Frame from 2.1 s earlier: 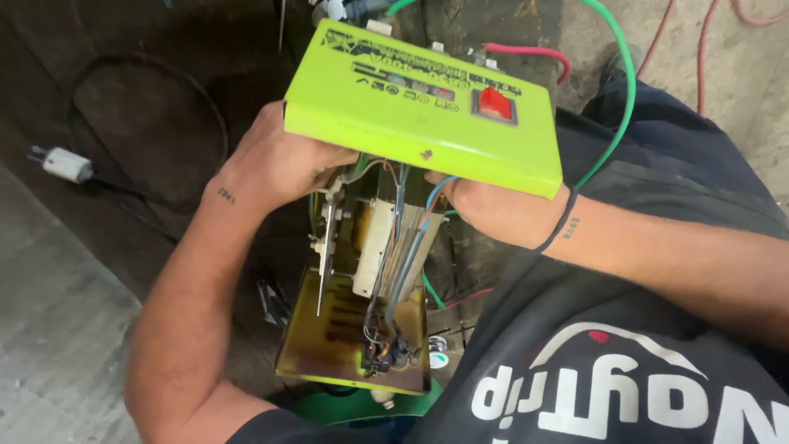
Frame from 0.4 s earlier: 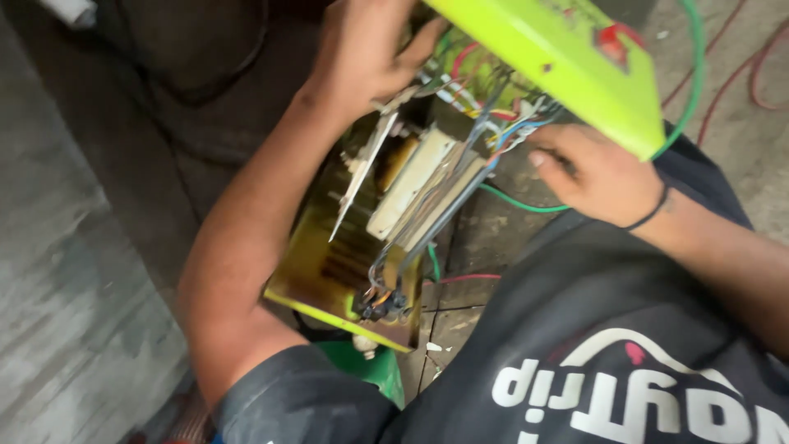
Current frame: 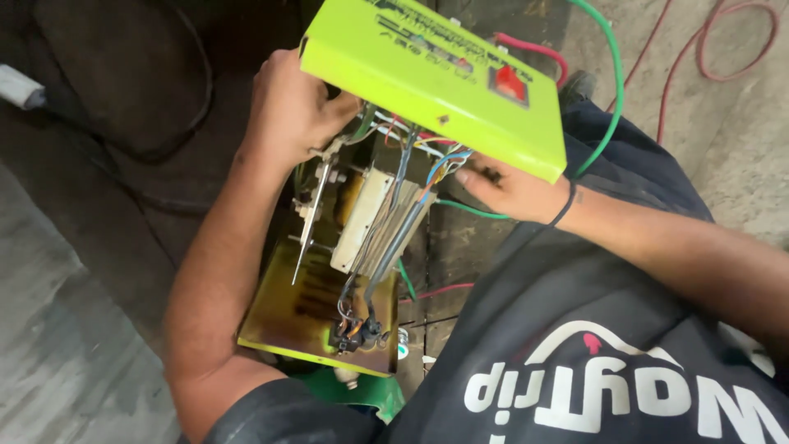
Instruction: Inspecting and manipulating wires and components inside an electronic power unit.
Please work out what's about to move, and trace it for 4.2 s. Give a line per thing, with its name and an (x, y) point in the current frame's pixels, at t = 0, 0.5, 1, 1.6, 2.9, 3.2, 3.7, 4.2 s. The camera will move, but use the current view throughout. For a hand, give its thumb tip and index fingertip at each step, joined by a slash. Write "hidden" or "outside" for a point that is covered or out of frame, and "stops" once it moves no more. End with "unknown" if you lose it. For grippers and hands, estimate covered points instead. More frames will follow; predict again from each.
left hand: (359, 92)/(322, 95) (360, 94)/(361, 64) (371, 99)/(376, 68) (365, 108)/(376, 75) (341, 87)/(372, 90) (317, 72)/(368, 91) (336, 87)/(354, 80) (359, 89)/(340, 91)
right hand: (463, 170)/(477, 176) (455, 191)/(435, 189) (458, 200)/(441, 199) (446, 208)/(439, 207) (448, 183)/(449, 166) (448, 177)/(449, 157) (467, 179)/(472, 199) (484, 189)/(480, 189)

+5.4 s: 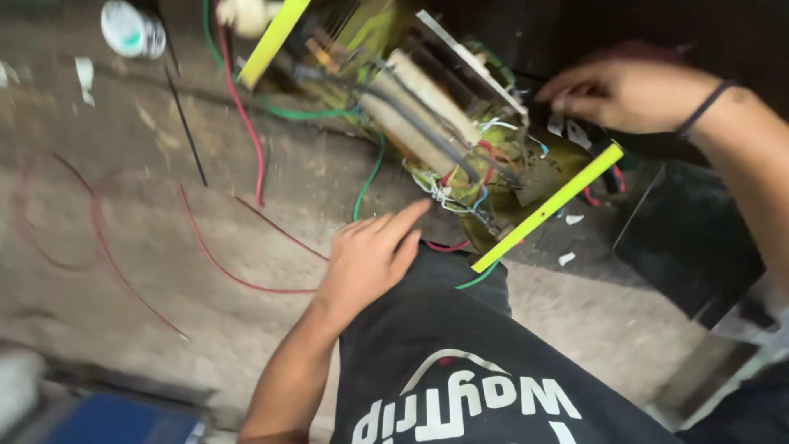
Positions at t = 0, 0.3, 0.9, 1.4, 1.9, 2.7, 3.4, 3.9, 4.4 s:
left hand: (411, 232)/(422, 203) (444, 207)/(441, 188) (445, 190)/(437, 176) (441, 186)/(432, 177) (448, 194)/(436, 179) (443, 182)/(434, 176) (437, 189)/(433, 176) (433, 179)/(430, 171) (424, 196)/(420, 168)
right hand: (559, 110)/(543, 100) (544, 121)/(527, 109) (555, 122)/(525, 101) (566, 129)/(533, 114) (568, 92)/(580, 91) (523, 127)/(514, 129) (558, 130)/(545, 126) (562, 124)/(551, 131) (586, 119)/(578, 121)

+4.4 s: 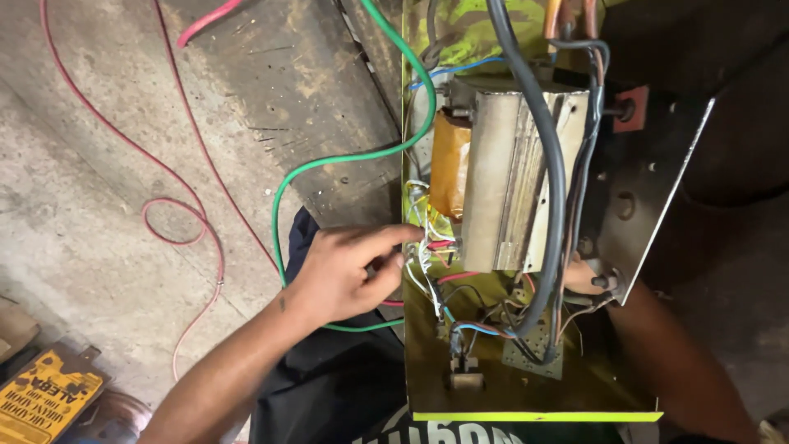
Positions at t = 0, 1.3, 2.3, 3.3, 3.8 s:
green cable: (308, 164) (308, 164) (301, 132) (263, 203) (263, 203)
left hand: (400, 259)/(425, 230) (420, 268)/(412, 257) (296, 148)/(296, 135) (333, 187)/(374, 168) (376, 156)/(382, 146)
right hand: (530, 265)/(522, 259) (535, 228)/(528, 237) (618, 288)/(629, 276) (264, 296)/(287, 266) (309, 228)/(338, 211)

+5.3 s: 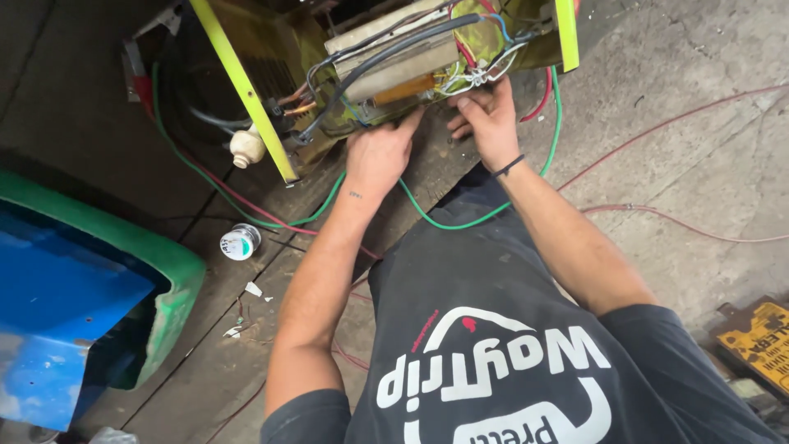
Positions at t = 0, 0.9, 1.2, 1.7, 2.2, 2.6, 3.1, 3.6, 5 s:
thin beige wire piece: hidden hidden hidden hidden hidden (446, 124) (468, 123) (455, 143) (455, 143)
left hand: (404, 138)/(419, 102) (394, 143)/(407, 114) (400, 138)/(411, 105) (405, 128)/(419, 102) (412, 126)/(423, 103) (405, 151)/(413, 141) (445, 142)/(450, 126) (429, 103)/(425, 111) (435, 103)/(423, 110)
right hand: (459, 100)/(480, 76) (459, 88)/(468, 66) (461, 89)/(471, 68) (478, 90)/(469, 61) (486, 84)/(494, 85) (483, 88)/(491, 102) (476, 83)/(474, 77) (466, 87)/(469, 86) (460, 92)/(463, 83)

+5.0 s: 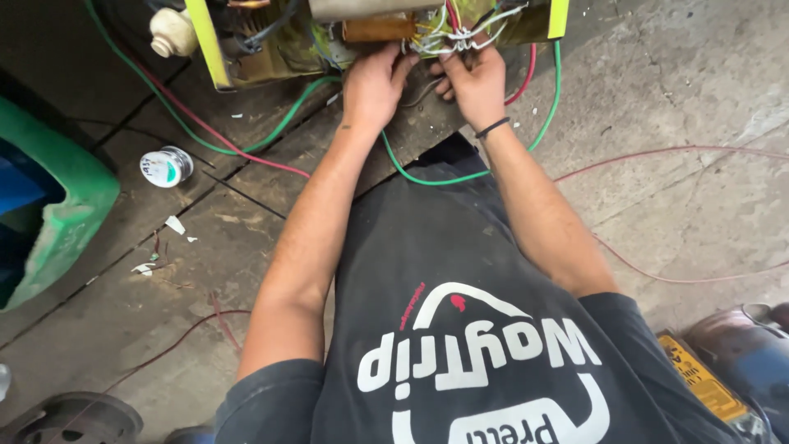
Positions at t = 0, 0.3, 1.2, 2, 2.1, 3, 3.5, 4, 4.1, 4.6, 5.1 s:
thin beige wire piece: (422, 94) (422, 94) (428, 86) (380, 64) (376, 68) (380, 57) (367, 57) (357, 68) (358, 70) (355, 74) (365, 70)
left hand: (415, 58)/(401, 64) (410, 52)/(398, 62) (394, 100)/(399, 88) (359, 93)/(356, 82) (361, 97)/(355, 88) (376, 72)/(375, 49) (331, 85)/(309, 57) (318, 60)/(321, 52) (323, 72)/(329, 65) (339, 63)/(295, 22) (305, 40)/(314, 56)
right hand: (442, 52)/(448, 44) (440, 54)/(448, 38) (460, 70)/(474, 49) (406, 88)/(406, 61) (395, 83)/(396, 68) (387, 79)/(387, 71) (395, 75)/(391, 65) (398, 82)/(385, 69) (398, 84)/(385, 70) (398, 94)/(387, 76) (405, 101)/(394, 73)

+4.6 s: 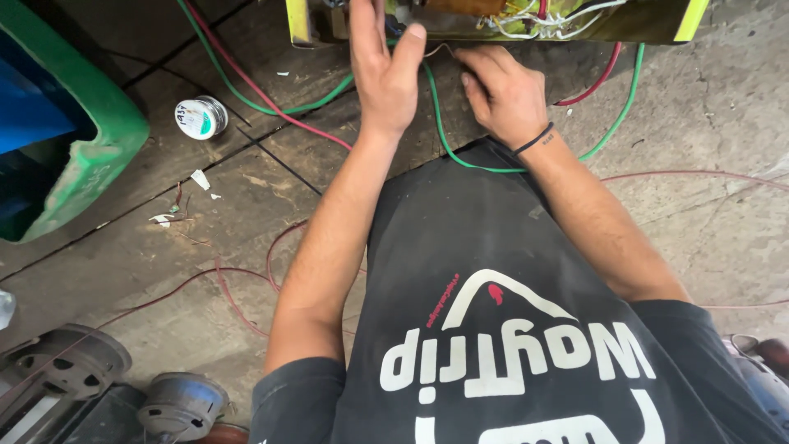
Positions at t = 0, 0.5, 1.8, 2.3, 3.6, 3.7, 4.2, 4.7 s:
thin beige wire piece: (441, 46) (446, 43) (471, 73) (489, 59) hidden hidden hidden hidden
left hand: (414, 30)/outside outside/(378, 17) (445, 80)/(443, 78) (458, 55)/(458, 45) (474, 94)/(493, 37) (480, 95)/(499, 39) (487, 94)/(510, 46) (455, 70)/(466, 40)
right hand: (468, 74)/(459, 53) (472, 83)/(466, 50) (495, 72)/(495, 66) (518, 73)/(517, 70) (551, 50)/(555, 58) (552, 53)/(553, 54) (537, 75)/(547, 48) (525, 86)/(552, 52)

